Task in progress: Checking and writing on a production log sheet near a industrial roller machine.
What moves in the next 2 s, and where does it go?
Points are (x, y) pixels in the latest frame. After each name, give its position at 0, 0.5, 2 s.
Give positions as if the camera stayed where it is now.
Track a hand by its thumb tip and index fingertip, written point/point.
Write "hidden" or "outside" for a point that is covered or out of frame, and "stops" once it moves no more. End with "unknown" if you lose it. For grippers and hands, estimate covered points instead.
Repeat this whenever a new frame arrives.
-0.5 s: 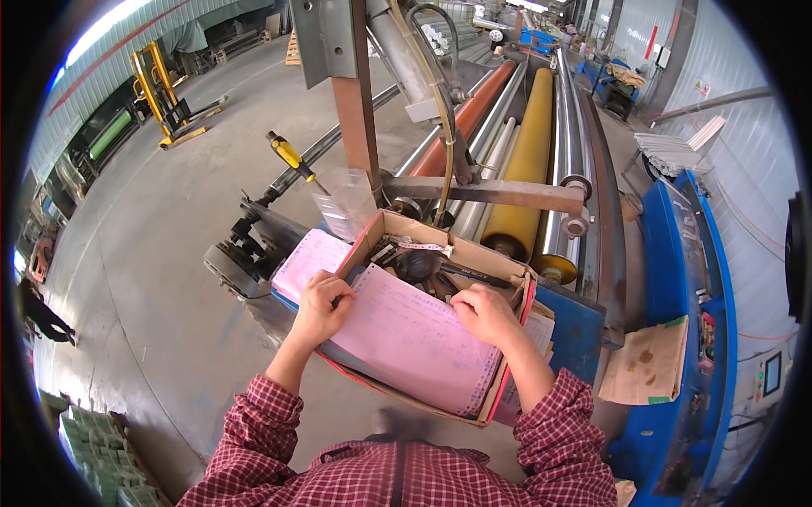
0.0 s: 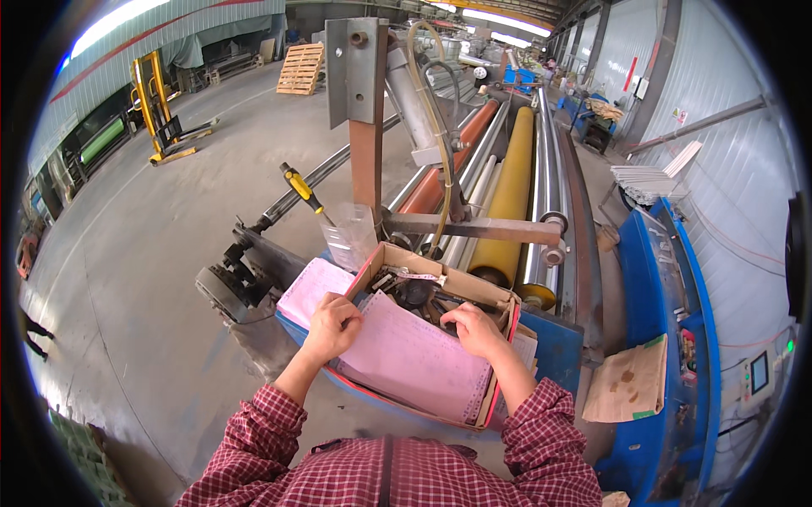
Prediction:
left hand: (354, 322)/(357, 322) (357, 322)/(359, 322) (290, 491)/(292, 491)

